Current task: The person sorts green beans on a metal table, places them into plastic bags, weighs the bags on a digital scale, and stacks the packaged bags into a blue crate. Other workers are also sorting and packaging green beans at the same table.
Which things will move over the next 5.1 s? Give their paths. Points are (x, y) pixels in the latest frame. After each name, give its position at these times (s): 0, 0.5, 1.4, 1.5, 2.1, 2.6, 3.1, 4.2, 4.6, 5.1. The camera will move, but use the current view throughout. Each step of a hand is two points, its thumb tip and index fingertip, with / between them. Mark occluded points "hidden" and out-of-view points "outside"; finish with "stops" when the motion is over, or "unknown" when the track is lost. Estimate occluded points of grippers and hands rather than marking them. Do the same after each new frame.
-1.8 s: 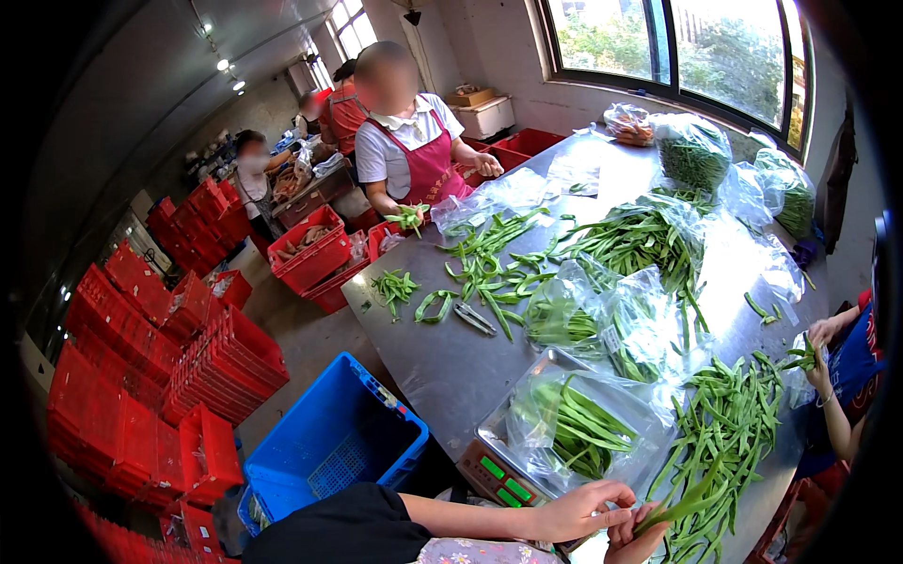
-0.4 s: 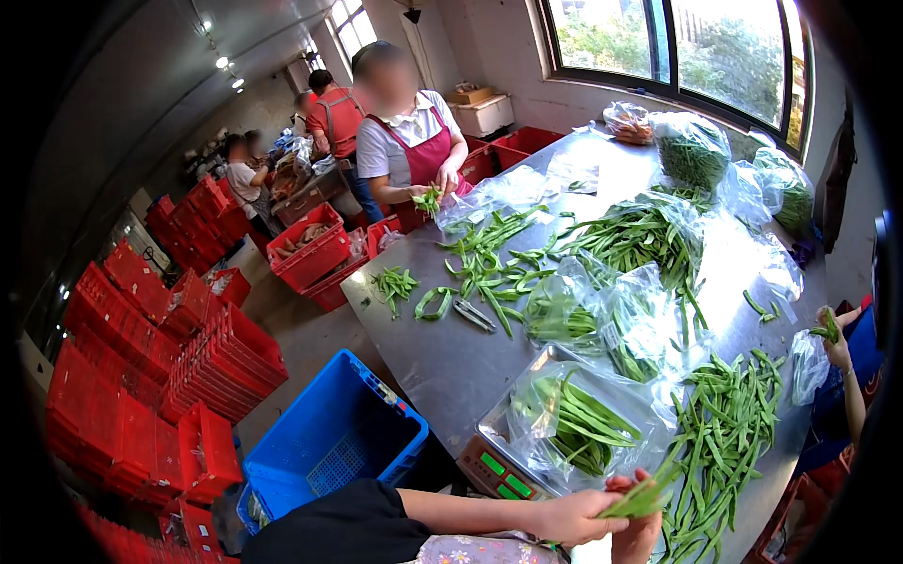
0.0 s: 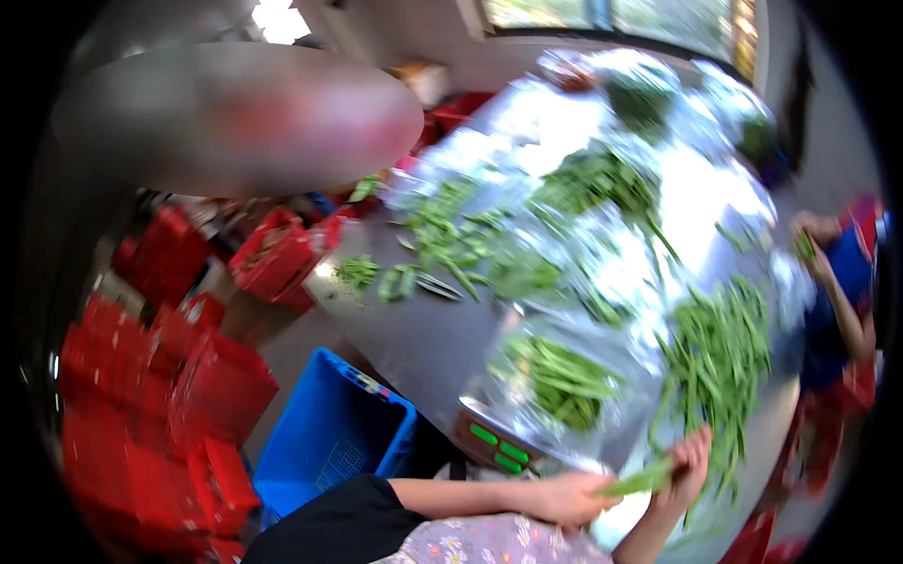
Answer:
bunch of flat green beans: (638, 481) (603, 494) (607, 446) (599, 442) (593, 453) (597, 447) (610, 428) (611, 448) (612, 450) (641, 434)
single flat green bean: hidden hidden hidden hidden hidden hidden hidden (699, 402) (704, 420) (658, 439)
left hand: (617, 505)/(617, 505) (603, 518)/(602, 517) (623, 460)/(626, 446) (615, 455)/(620, 447) (606, 466)/(605, 466) (606, 470)/(604, 469) (627, 430)/(636, 424) (622, 457)/(622, 466) (624, 463)/(623, 466) (658, 436)/(661, 429)
right hand: (709, 440)/(706, 441) (702, 460)/(702, 461) (603, 480)/(610, 467) (611, 477)/(611, 473) (710, 450)/(710, 453) (723, 388)/(735, 386) (625, 468)/(627, 450) (694, 424)/(699, 425) (701, 440)/(695, 439) (634, 506)/(628, 491)

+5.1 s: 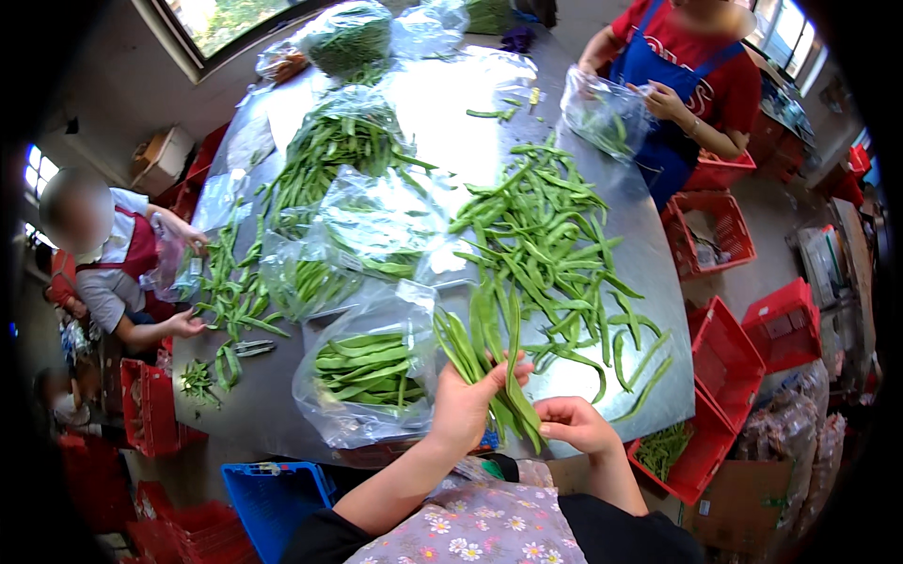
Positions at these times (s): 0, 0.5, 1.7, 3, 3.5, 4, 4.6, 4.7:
bunch of flat green beans: (487, 369) (443, 384) (470, 384) (500, 413) (528, 432) (435, 431) (439, 407) (445, 407)
left hand: (504, 362)/(507, 351) (469, 388)/(474, 379) (500, 390)/(494, 385) (515, 391)/(520, 381) (537, 406)/(544, 410) (494, 462)/(502, 436) (466, 416)/(471, 403) (472, 418)/(479, 404)
right hand: (542, 429)/(527, 418) (552, 308)/(545, 297) (544, 202)/(542, 200) (553, 381)/(556, 331) (607, 385)/(603, 379) (590, 285)/(591, 281) (581, 215)/(588, 209) (567, 222)/(575, 219)

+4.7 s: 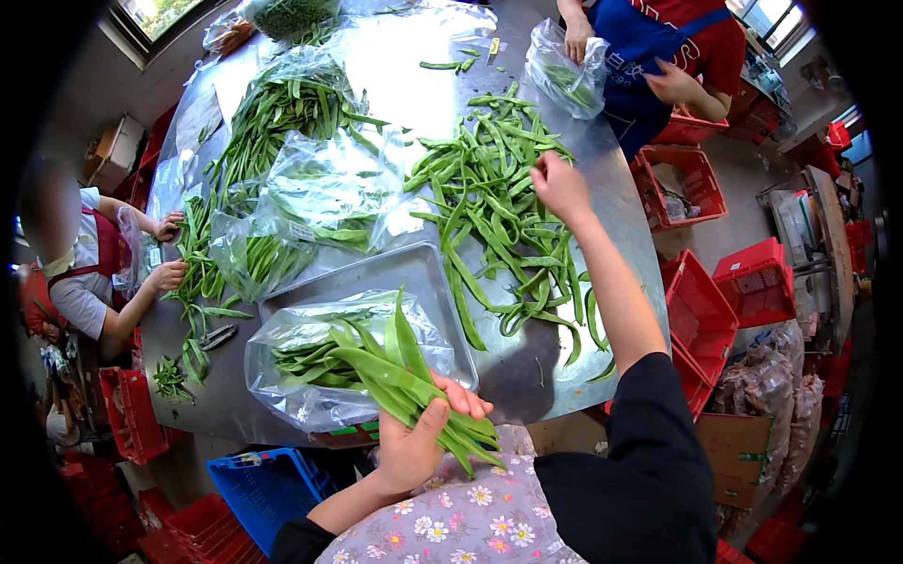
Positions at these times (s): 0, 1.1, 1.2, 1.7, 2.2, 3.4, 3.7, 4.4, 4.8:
left hand: (440, 402)/(446, 385) (447, 406)/(455, 394) (447, 408)/(455, 395) (449, 410)/(455, 396) (438, 407)/(447, 397) (457, 416)/(462, 399) (441, 414)/(444, 395) (457, 422)/(459, 398) (451, 427)/(443, 396)
right hand: (532, 175)/(541, 171) (523, 165)/(523, 155) (525, 164)/(523, 160) (541, 162)/(548, 160) (487, 206)/(489, 199) (457, 216)/(471, 199) (476, 240)/(454, 207) (468, 295)/(460, 277) (530, 239)/(535, 235)

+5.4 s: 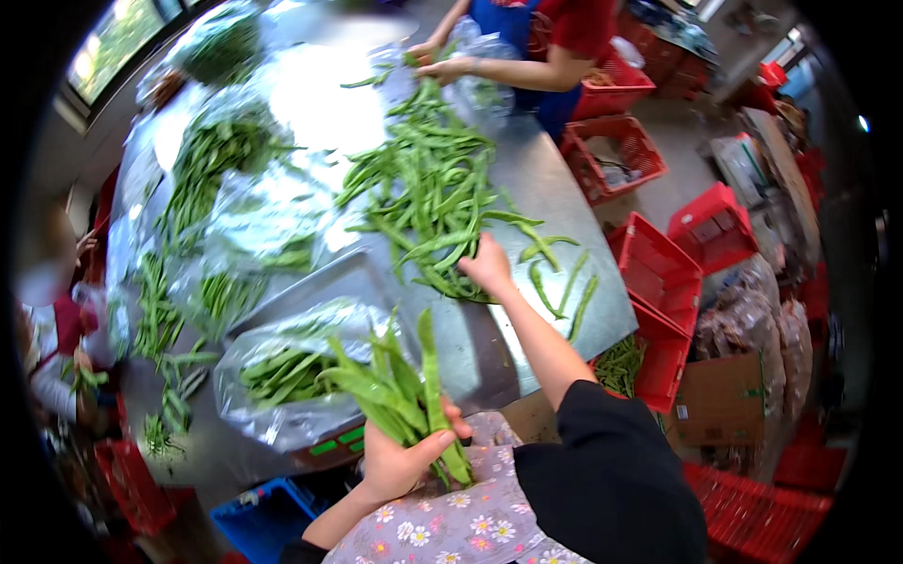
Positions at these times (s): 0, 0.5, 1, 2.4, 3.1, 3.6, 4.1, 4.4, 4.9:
bunch of flat green beans: (406, 402) (395, 406) (407, 410) (241, 550) (311, 355) hidden hidden hidden hidden
clear plastic bag of green beans: (293, 375) (293, 375) (293, 375) (293, 375) (283, 383) (305, 373) (289, 401) (289, 401) (280, 423)
left hand: (444, 434)/(441, 408) (436, 432)/(432, 407) (448, 445)/(439, 406) (298, 561)/(242, 526) (319, 375)/(314, 344) (257, 412)/(237, 387) (199, 474)/(195, 466) (227, 434)/(214, 442) (223, 435)/(225, 430)
right hand: (457, 259)/(472, 237) (482, 227)/(489, 208) (482, 238)/(486, 232) (376, 385)/(403, 331) (368, 311)/(339, 299) (407, 295)/(393, 275) (494, 284)/(483, 269) (433, 367)/(427, 353) (309, 367)/(308, 359)

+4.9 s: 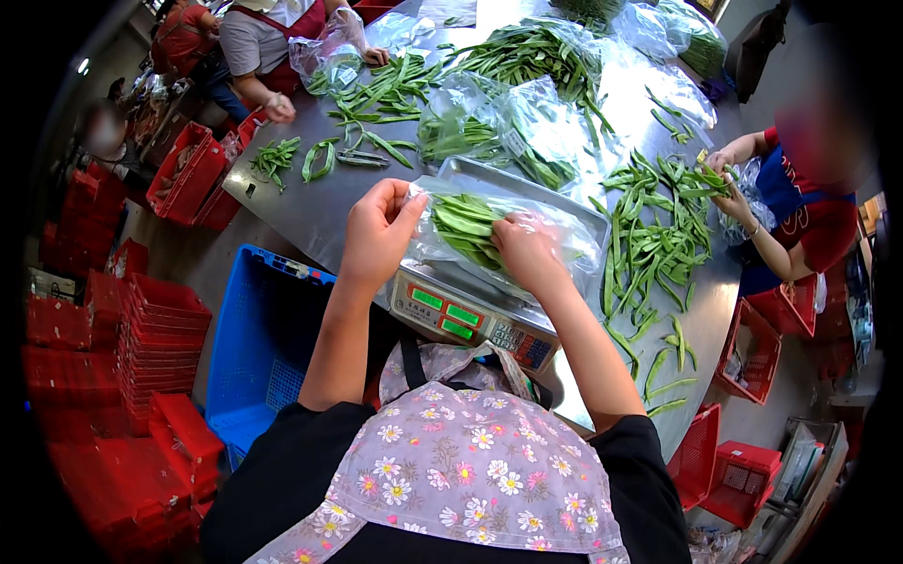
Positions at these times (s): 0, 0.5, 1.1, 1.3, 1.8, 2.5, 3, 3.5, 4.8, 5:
clear plastic bag of green beans: (494, 237) (514, 242) (514, 242) (517, 234) (543, 228) (519, 222) (496, 265) (513, 256) stops
single flat green bean: hidden (751, 304) (610, 358) (610, 358) (610, 358) (610, 358) hidden hidden hidden hidden
left hand: (424, 195)/(424, 196) (340, 176)/(359, 170) (447, 242)/(382, 194) (445, 175)/(421, 148) (390, 20)/outside (421, 182)/(431, 142) (518, 266)/(526, 224) (465, 257)/(456, 254) (456, 262)/(455, 256) (413, 240)/(417, 233)
right hand: (503, 240)/(506, 235) (743, 310)/(731, 296) (649, 327)/(666, 318) (621, 231)/(646, 204) (773, 157)/(776, 137) (633, 273)/(612, 201) (505, 264)/(526, 190) (575, 230)/(570, 209) (575, 247)/(580, 205) (621, 262)/(629, 244)

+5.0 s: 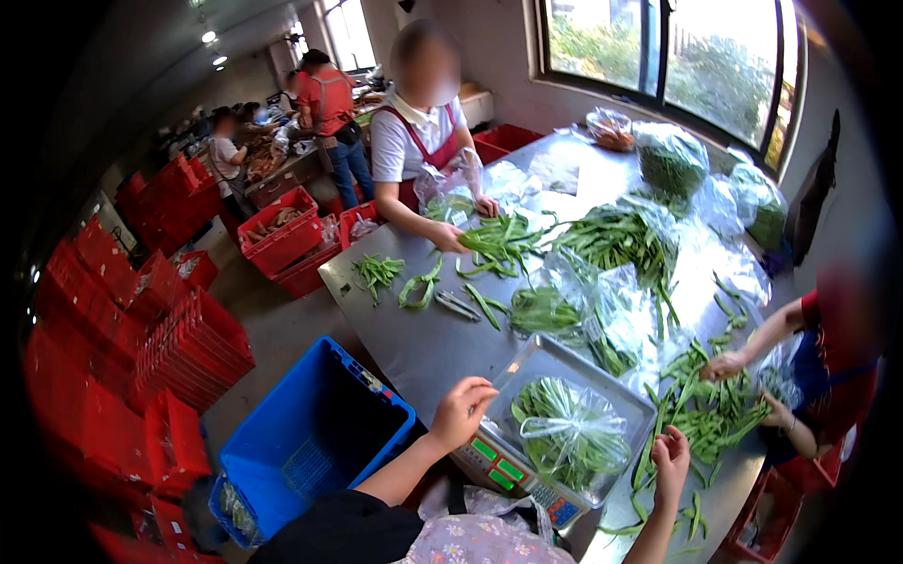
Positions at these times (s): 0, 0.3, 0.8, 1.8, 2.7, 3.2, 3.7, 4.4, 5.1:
clear plastic bag of green beans: (569, 430) (569, 430) (569, 430) (425, 341) stops
clear plastic bag of green beans: (621, 324) (621, 324) (621, 324) (621, 324) (621, 324) (636, 302) (583, 379) (559, 417) (551, 421)
left hand: (489, 398)/(494, 393) (465, 381)/(472, 372) (505, 363)/(513, 350) (440, 374)/(431, 356) (410, 410)/(393, 397) (413, 408)/(399, 398) (413, 407)/(398, 398) (413, 405)/(397, 394) (516, 342)/(483, 317)
right hand: (657, 441)/(668, 426) (662, 481)/(663, 475) (662, 498)/(663, 491) (643, 461)/(643, 454) (671, 324)/(674, 335) (672, 231)/(659, 231) (705, 288)/(689, 289) (650, 439)/(661, 428) (617, 418)/(614, 404)

